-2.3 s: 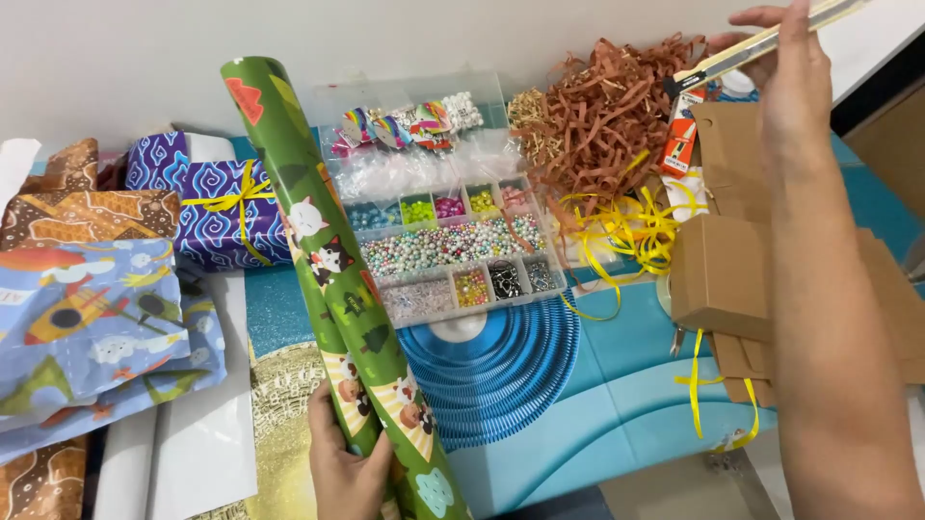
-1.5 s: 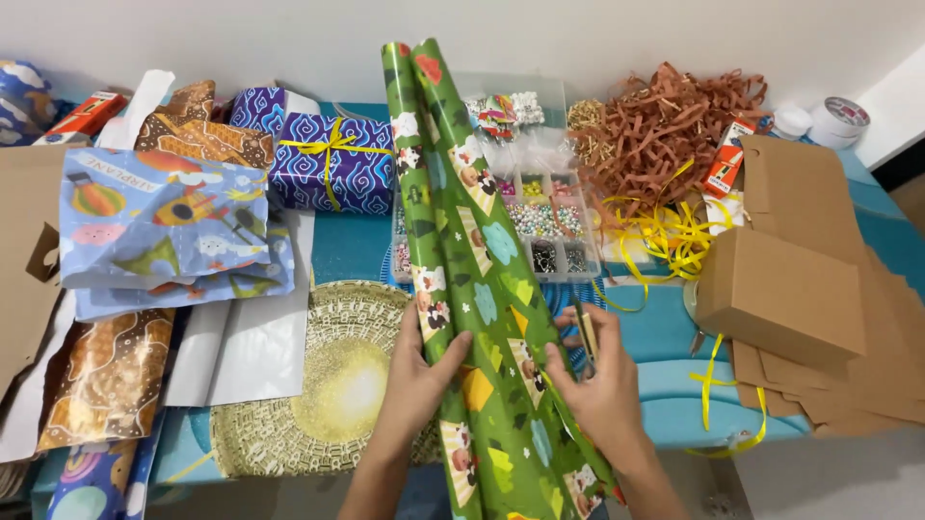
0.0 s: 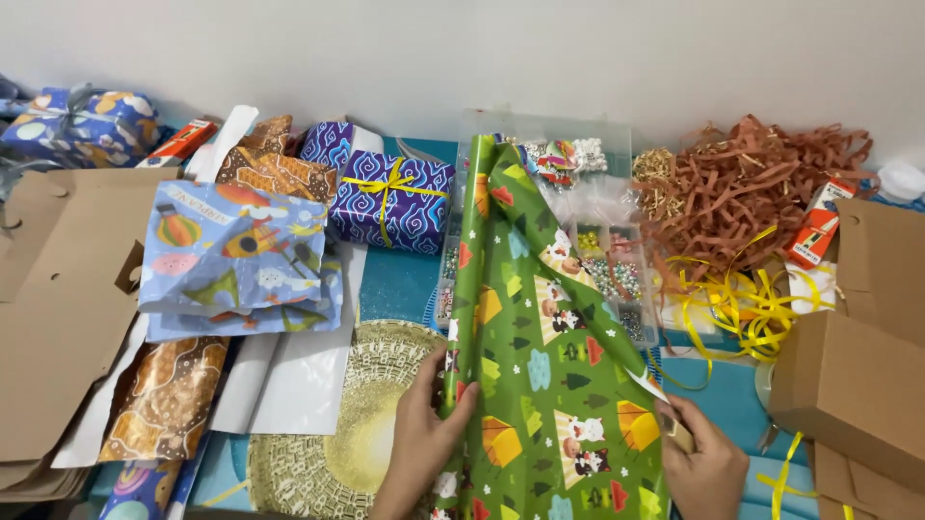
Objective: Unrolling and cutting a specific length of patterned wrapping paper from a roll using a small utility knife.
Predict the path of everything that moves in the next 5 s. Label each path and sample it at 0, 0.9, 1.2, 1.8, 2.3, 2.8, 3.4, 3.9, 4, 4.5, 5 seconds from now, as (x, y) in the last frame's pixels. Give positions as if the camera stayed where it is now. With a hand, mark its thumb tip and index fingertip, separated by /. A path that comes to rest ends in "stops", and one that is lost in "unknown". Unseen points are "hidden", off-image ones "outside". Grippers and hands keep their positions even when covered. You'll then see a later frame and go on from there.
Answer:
green patterned wrapping paper: (546, 361) (552, 366) (563, 377) (551, 371) (578, 360) (583, 375) (581, 388) (590, 396) (600, 382) (736, 396) (618, 356)
small cream utility knife: (673, 426) (675, 428) (686, 420) (659, 417) (729, 429) (771, 435) (794, 440) (833, 452) (845, 457) outside outside
left hand: (477, 387)/(457, 346) (485, 401)/(463, 351) (484, 404)/(467, 358) (492, 412)/(456, 352) (477, 410)/(476, 368) (475, 384)/(459, 352) (434, 365)/(443, 355) (441, 365)/(446, 340) (447, 355)/(444, 328) (610, 446)/(598, 395) (555, 456)/(589, 460)
right hand: (663, 410)/(664, 405) (681, 430)/(640, 393) (676, 402)/(683, 369) (660, 417)/(655, 363) (715, 402)/(720, 371) (731, 401)/(734, 376) (732, 404)/(741, 382) (764, 409)/(789, 384) (776, 414)/(793, 401) outside (558, 473)/(553, 456)

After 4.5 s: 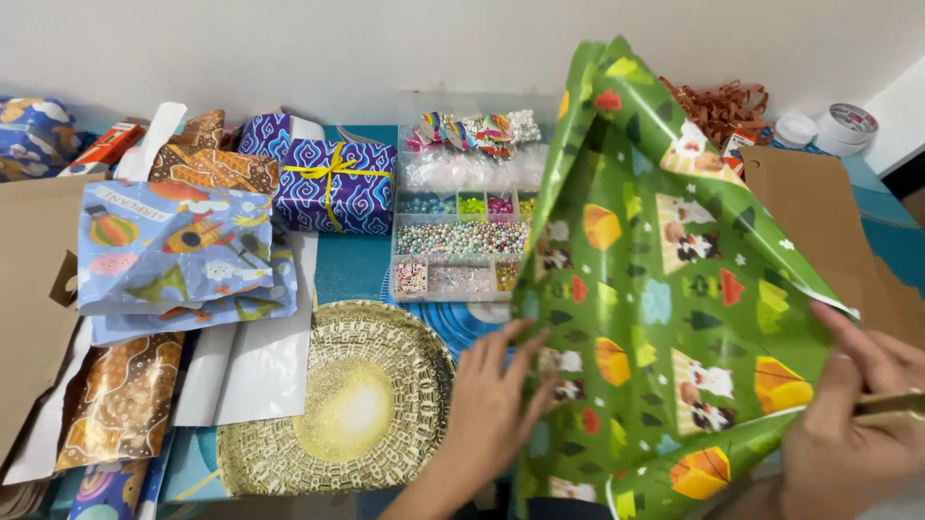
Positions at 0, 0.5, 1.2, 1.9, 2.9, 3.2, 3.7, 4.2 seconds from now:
green patterned wrapping paper: (658, 311) (557, 292) (498, 280) (507, 345) (482, 330) (476, 316) (488, 316) (477, 316)
small cream utility knife: (889, 407) (495, 462) (571, 386) (674, 332) (601, 325) (592, 321) (637, 409) (621, 404)
left hand: (560, 375)/(545, 331) (513, 392)/(546, 394) (481, 343)/(486, 305) (415, 343)/(372, 278) (389, 316)/(352, 268) (513, 500)/(533, 466) (474, 494)/(492, 458) (361, 493)/(371, 475)
right hand: (844, 346)/(833, 305) (510, 393)/(506, 383) (555, 394)/(524, 401) (645, 375)/(622, 348) (568, 341)/(565, 313) (561, 331)/(558, 305) (605, 416)/(626, 375) (598, 403)/(621, 366)

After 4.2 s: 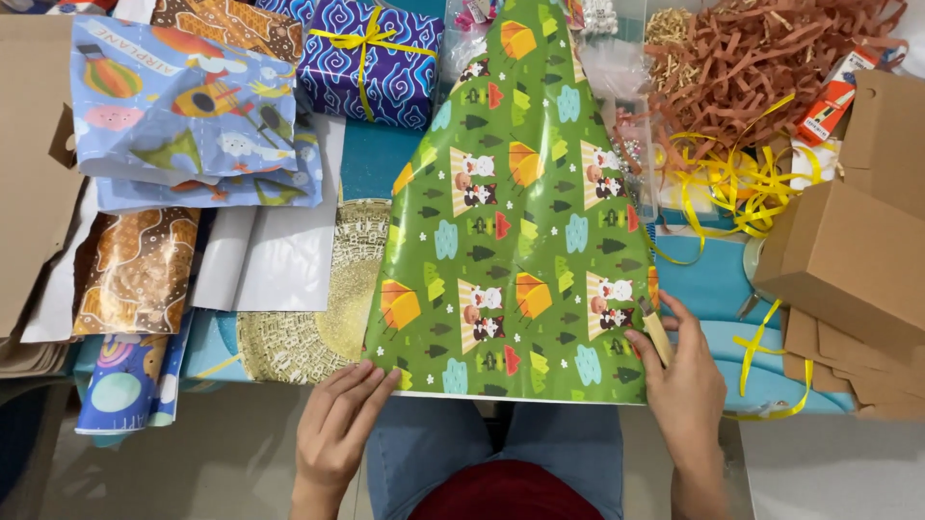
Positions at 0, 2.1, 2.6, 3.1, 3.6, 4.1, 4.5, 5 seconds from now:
green patterned wrapping paper: (517, 224) (502, 215) (516, 207) (524, 203) (515, 227) stops
small cream utility knife: (656, 335) (669, 237) (691, 92) outside (672, 178) (625, 292) (620, 289) (616, 292)
left hand: (380, 388)/(392, 372) (593, 358)/(602, 328) (604, 364)/(621, 341) unknown
right hand: (632, 332)/(662, 297) (645, 249)/(649, 254) (641, 107)/(665, 112) (645, 17)/(680, 13) (640, 195)/(669, 193) (610, 299)/(623, 279) stops

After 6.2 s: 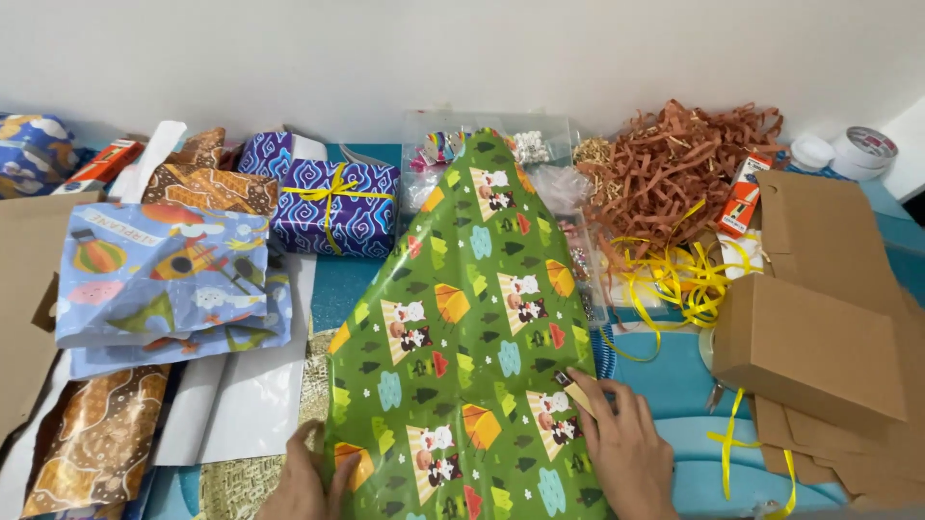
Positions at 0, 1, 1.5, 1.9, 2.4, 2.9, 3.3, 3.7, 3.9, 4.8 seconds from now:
small cream utility knife: (577, 394) (562, 463) outside outside outside outside outside outside outside outside
left hand: (358, 450)/(313, 424) (583, 490)/(551, 391) (600, 476)/(605, 416) (596, 513)/(590, 457) outside outside/(341, 517) outside outside/(365, 509) outside (585, 496)/(576, 413)
right hand: (583, 412)/(572, 371) (578, 486)/(561, 412) outside/(604, 487) (606, 508)/(602, 467) (620, 511)/(596, 486) outside/(600, 490) outside/(615, 476) outside/(607, 480) outside/(601, 483) outside/(601, 490)

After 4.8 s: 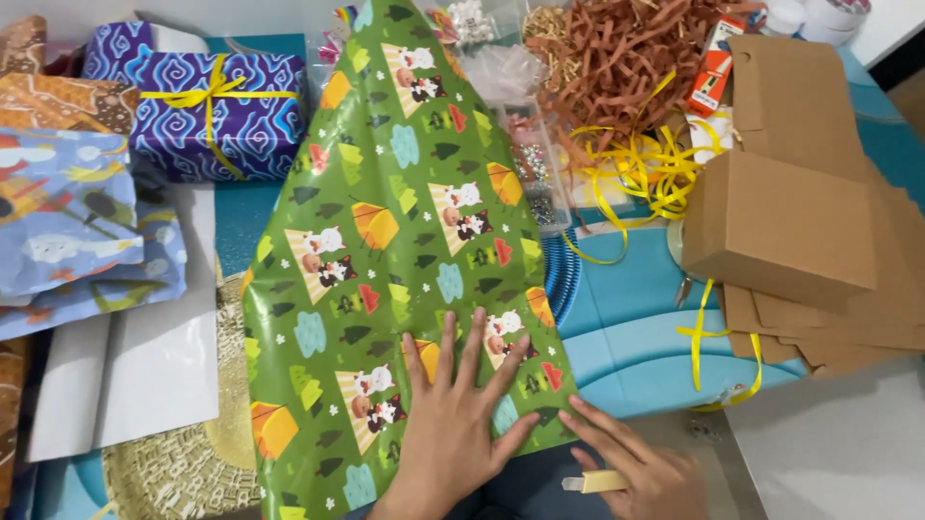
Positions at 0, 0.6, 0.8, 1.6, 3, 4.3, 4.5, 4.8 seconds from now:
small cream utility knife: (600, 481) (540, 354) (614, 485) (642, 382) (641, 399) (632, 504) (637, 510) (625, 493)
left hand: (546, 415)/(530, 332) (539, 413)/(530, 344) (536, 414)/(534, 340) (573, 442)/(560, 353) (570, 450)/(556, 378) (572, 447)/(581, 396) stops
right hand: (581, 443)/(562, 407) (595, 362)/(534, 298) (631, 476)/(580, 417) (649, 404)/(588, 401) (655, 417)/(631, 455) outside/(643, 505) outside/(649, 505) outside/(634, 494)

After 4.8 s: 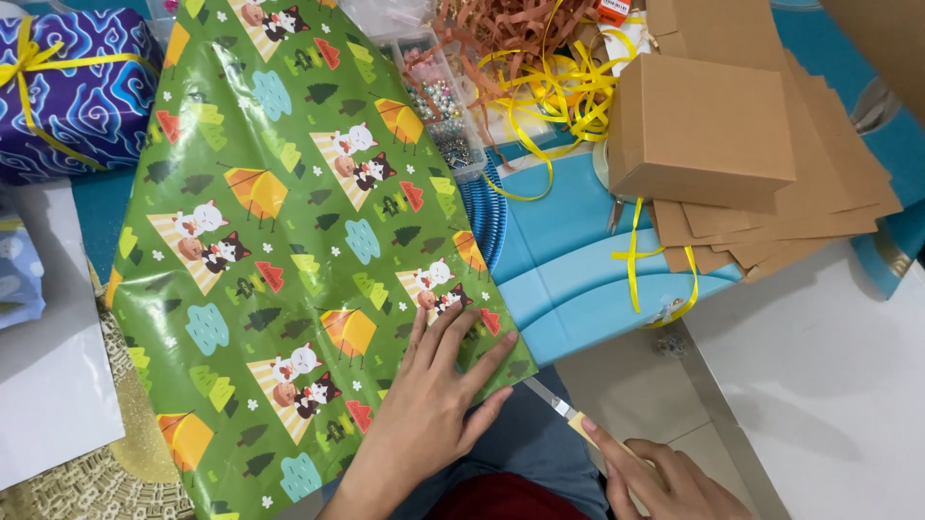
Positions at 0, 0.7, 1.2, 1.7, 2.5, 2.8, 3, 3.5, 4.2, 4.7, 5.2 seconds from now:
small cream utility knife: (582, 425) (569, 410) (571, 409) (570, 407) (564, 389) (568, 395) (574, 399) (582, 395) (562, 349) (559, 342) (548, 328)
left hand: (513, 389)/(515, 334) (511, 321)/(487, 274) (540, 338)/(498, 262) (556, 359)/(502, 264) (540, 335)/(500, 264) (538, 338)/(500, 266) (527, 334)/(501, 266) (526, 338)/(500, 270) (522, 332)/(492, 263) (508, 325)/(486, 257) (507, 327)/(485, 258)
right hand: (617, 472)/(588, 424) (602, 438)/(580, 404) (605, 435)/(582, 404) (592, 438)/(581, 405) (587, 413)/(574, 381) (593, 416)/(579, 387) (604, 432)/(576, 386) (611, 411)/(582, 385) (585, 363)/(556, 340) (589, 350)/(555, 330) (571, 341)/(544, 319)

